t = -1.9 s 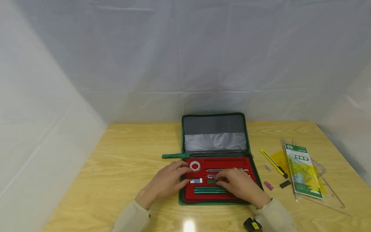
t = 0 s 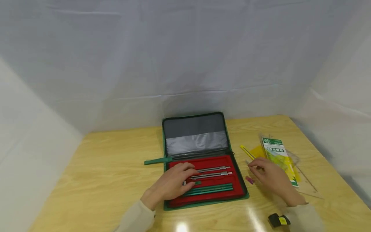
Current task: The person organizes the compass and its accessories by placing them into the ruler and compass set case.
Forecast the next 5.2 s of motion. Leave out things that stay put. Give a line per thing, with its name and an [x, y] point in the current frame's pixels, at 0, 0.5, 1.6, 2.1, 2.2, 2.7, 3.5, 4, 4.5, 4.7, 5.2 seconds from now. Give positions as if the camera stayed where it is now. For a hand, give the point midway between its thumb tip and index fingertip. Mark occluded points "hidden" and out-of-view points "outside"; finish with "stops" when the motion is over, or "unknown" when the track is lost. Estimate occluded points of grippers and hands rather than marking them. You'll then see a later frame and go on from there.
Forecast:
small black lead case: [264, 177] [264, 177] [265, 177] [261, 175] [258, 173] [237, 172] [210, 181] [207, 181] stops
left hand: [192, 177] [196, 178] [193, 178] [190, 177] [189, 177] [185, 177] [176, 180] unknown
right hand: [241, 166] [249, 167] [255, 176] [252, 174] [249, 173] [230, 172] [204, 181] [201, 181] [206, 181] stops

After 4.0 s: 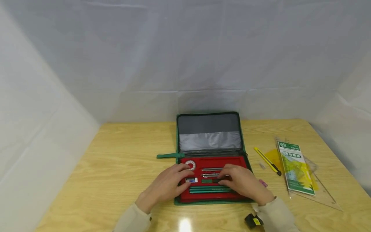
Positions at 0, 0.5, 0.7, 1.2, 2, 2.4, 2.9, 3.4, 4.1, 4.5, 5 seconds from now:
right hand: [212, 180] [217, 180] [217, 180] [216, 180] [217, 180] [216, 180] [216, 183] [216, 180] [216, 186] stops

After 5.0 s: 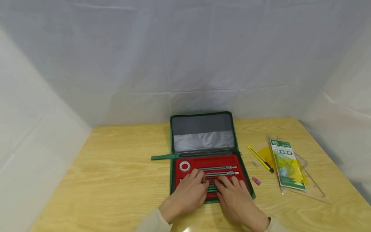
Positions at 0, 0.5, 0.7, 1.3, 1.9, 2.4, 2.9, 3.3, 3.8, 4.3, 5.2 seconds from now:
small clear plastic box: [254, 164] [254, 164] [254, 164] [254, 164] [254, 164] [254, 164] [255, 163] [250, 163] [235, 169] [230, 175] [231, 178]
left hand: [202, 185] [200, 184] [200, 184] [201, 182] [213, 180] [218, 178] [215, 178] [214, 179] [208, 179] [206, 180] [205, 181]
right hand: [210, 186] [210, 186] [210, 186] [216, 178] [248, 162] [251, 165] [248, 163] [244, 164] [230, 170] [225, 175] [227, 177]

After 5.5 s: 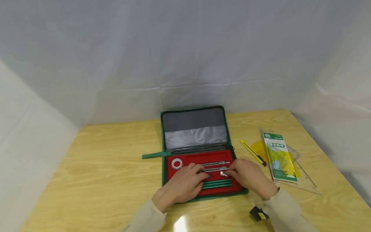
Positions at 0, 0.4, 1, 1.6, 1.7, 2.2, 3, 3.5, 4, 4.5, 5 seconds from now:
left hand: [201, 178] [213, 174] [215, 172] [213, 173] [212, 174] [211, 175] [212, 177] [212, 177] [212, 177] [211, 177] [214, 176]

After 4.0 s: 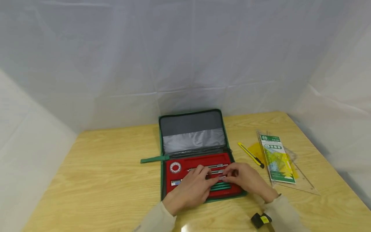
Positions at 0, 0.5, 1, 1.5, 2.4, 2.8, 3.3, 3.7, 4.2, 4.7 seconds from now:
pink pencil sharpener: hidden hidden hidden hidden [248, 177] [245, 176] [229, 174] [220, 178] stops
left hand: [210, 180] [210, 180] [213, 178] [216, 177] [214, 173] [212, 174] [204, 174] [198, 175] [199, 176] [206, 178]
right hand: [217, 174] [223, 173] [224, 172] [224, 172] [241, 172] [239, 176] [226, 174] [216, 176] stops

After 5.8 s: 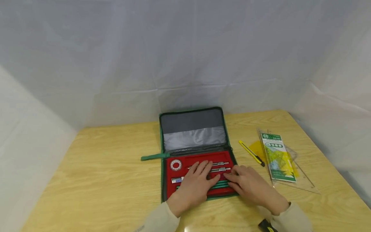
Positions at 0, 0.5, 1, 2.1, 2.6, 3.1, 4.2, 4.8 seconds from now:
left hand: [209, 180] [211, 179] [211, 181] [205, 176] [200, 168] [205, 165] [220, 169] [210, 164]
right hand: [220, 178] [219, 180] [218, 182] [219, 175] [221, 171] [235, 162] [249, 161] [249, 160]

